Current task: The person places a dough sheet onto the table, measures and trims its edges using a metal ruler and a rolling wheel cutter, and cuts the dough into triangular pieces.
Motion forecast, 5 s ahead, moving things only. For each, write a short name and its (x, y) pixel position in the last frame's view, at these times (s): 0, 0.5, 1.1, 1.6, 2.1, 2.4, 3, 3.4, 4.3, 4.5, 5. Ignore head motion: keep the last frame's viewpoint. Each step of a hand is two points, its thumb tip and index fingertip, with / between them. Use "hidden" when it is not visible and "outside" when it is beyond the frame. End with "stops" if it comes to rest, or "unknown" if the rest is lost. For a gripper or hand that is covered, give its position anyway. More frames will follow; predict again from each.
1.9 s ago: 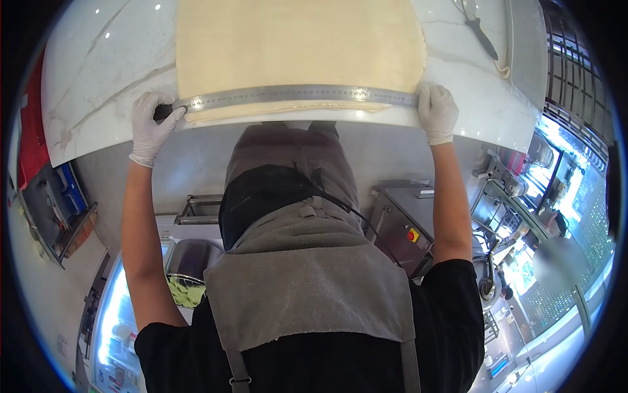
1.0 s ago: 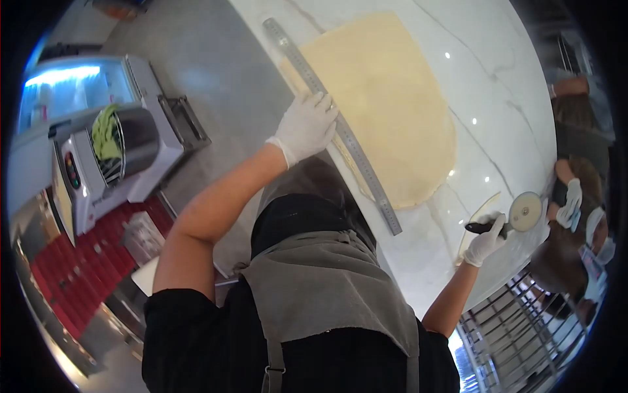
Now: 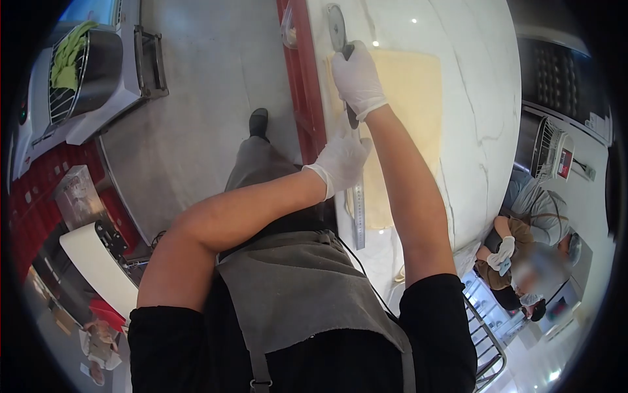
long metal ruler: (353, 133) (353, 140) (353, 147) (353, 147) (353, 147) (353, 147) (353, 147) (353, 147) (353, 147) (353, 147) (363, 156)
black-handled wheel cutter: (345, 54) (349, 76) (356, 108) (359, 146) (362, 178) (361, 199) (361, 233) (361, 252) (404, 270) stops
thick dough strip: (338, 144) (338, 144) (338, 144) (339, 134) (337, 127) (334, 130) (330, 132) (328, 126) (403, 257) stops
left hand: (356, 159)/(353, 147) (354, 158)/(359, 131) (318, 116)/(321, 102) (337, 62)/(324, 57) (344, 76)/(337, 62) (341, 75)/(334, 62) (334, 90)/(324, 65) (335, 100)/(326, 74) (426, 273)/(434, 257) (381, 228)/(408, 225) (317, 26)/(356, 31)
right hand: (338, 52)/(341, 56) (342, 79)/(345, 80) (351, 109)/(351, 113) (354, 156)/(354, 149) (359, 190)/(357, 179) (360, 209)/(358, 195) (363, 241)/(362, 227) (362, 260)/(362, 246) (388, 299)/(387, 290) (380, 297)/(387, 296) (389, 276)/(397, 275)

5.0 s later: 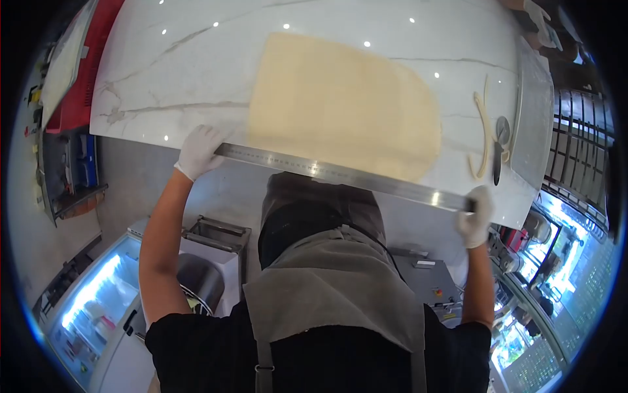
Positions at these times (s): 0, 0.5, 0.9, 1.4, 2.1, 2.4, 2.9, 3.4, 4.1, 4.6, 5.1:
long metal ruler: (332, 173) (142, 40) (128, 42) stops
large dough sheet: (343, 110) (343, 110) (351, 110) (365, 104) (241, 86) (261, 95) (255, 99) (252, 96) (274, 98) (282, 90) (288, 93)
left hand: (219, 157)/(227, 127) (121, 109)/(117, 110) (238, 48)/(232, 23) (456, 133)/(435, 109) (108, 68)/(124, 49) (126, 81)/(137, 68) (121, 102)/(132, 89) (163, 128)/(181, 109) (225, 142)/(238, 122) (259, 143)/(265, 125) (310, 155)/(324, 135)
right hand: (463, 204)/(466, 199) (443, 155)/(453, 157) (431, 162)/(436, 163) (427, 145)/(431, 145) (93, 110)/(95, 105) (158, 80)/(172, 62) (419, 148)/(435, 163) (257, 32)/(264, 17) (264, 33)/(263, 38) (281, 33)/(276, 38) (327, 40)/(318, 51)

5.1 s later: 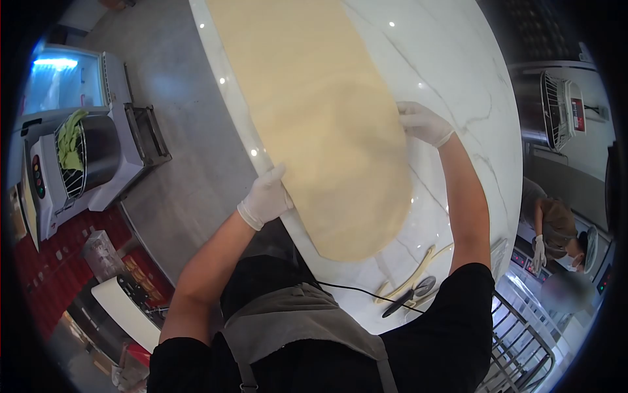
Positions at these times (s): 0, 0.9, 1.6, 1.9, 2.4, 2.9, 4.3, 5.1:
large dough sheet: (319, 103) (344, 145) (299, 96) (282, 62) (288, 47) (282, 40) (311, 94) (329, 114)
left hand: (283, 164)/(308, 162) (339, 247)/(344, 238) (220, 65)/(217, 60) outside/(209, 2) outside (222, 28)/(246, 31) (230, 70)/(273, 68) (283, 151)/(321, 155)
right hand: (396, 106)/(378, 105) (416, 209)/(406, 193) (346, 92)/(366, 58) outside outside outside/(329, 9) (367, 45)/(348, 48) (400, 124)/(382, 110)

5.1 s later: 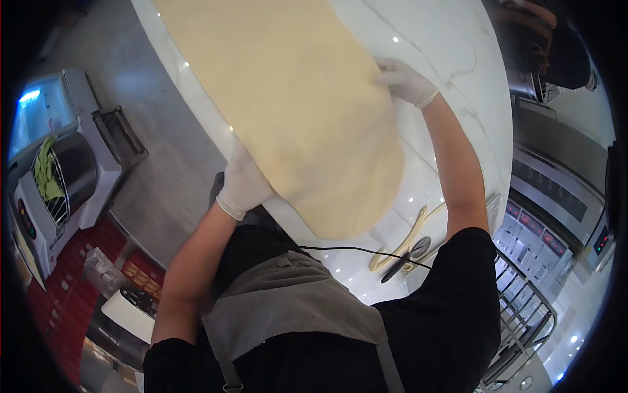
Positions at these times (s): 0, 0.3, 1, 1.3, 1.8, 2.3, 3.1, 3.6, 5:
large dough sheet: (289, 84) (301, 103) (305, 75) (286, 50) stops
left hand: (244, 134)/(289, 130) (302, 202)/(318, 185) (328, 239)/(325, 227) (263, 294)/(263, 281) (176, 353)/(175, 350) (258, 363)/(260, 360) (251, 373)/(247, 371) (141, 372)/(129, 364) (61, 92)/(67, 83)
right hand: (374, 84)/(353, 70) (391, 143)/(373, 119) (398, 188)/(403, 163) (382, 167)/(397, 158) (172, 300)/(165, 290) outside outside (288, 303)/(283, 298) (298, 120)/(316, 130)

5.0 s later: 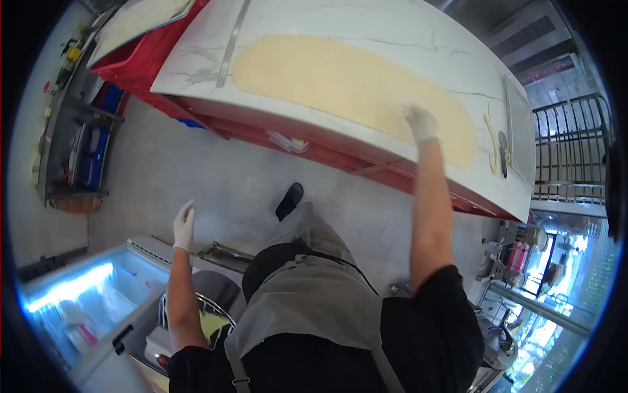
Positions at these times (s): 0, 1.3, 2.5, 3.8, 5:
black-handled wheel cutter: (503, 152) (503, 152) (503, 152) (433, 44) (281, 27)
left hand: (193, 212)/(192, 206) (302, 44)/(302, 27) (286, 34)/(291, 25) (236, 61)/(229, 56) (247, 50)/(244, 52)
right hand: (413, 113)/(421, 114) (311, 64)/(322, 44) (425, 120)/(442, 117) (434, 42)/(433, 46) (279, 29)/(279, 29)

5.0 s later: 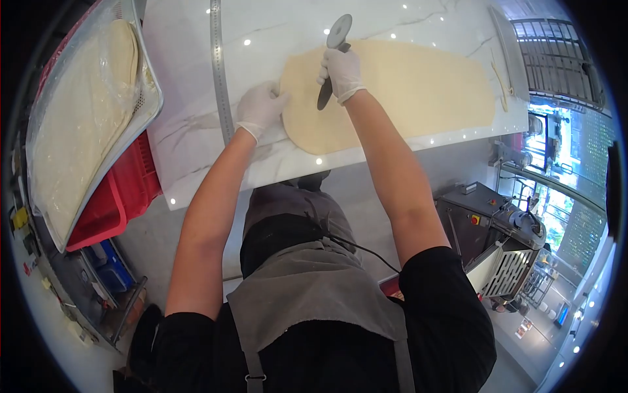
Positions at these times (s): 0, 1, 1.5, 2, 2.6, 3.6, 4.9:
black-handled wheel cutter: (336, 55) (309, 74) (309, 95) (321, 164) (390, 216) (361, 75) (346, 110)
rounded dough offcut: (299, 103) (299, 103) (298, 107) (299, 131) (246, 76) (260, 67) hidden
left hand: (287, 97)/(277, 97) (286, 98)/(278, 94) (286, 98)/(276, 82) (280, 105)/(284, 86) (230, 56)/(237, 45) (342, 151)/(337, 123) (335, 157)/(327, 133)
right hand: (327, 55)/(328, 56) (302, 65)/(304, 63) (306, 92)/(304, 88) (314, 167)/(315, 154) (382, 220)/(375, 207) (343, 75)/(340, 82) (332, 106)/(333, 115)

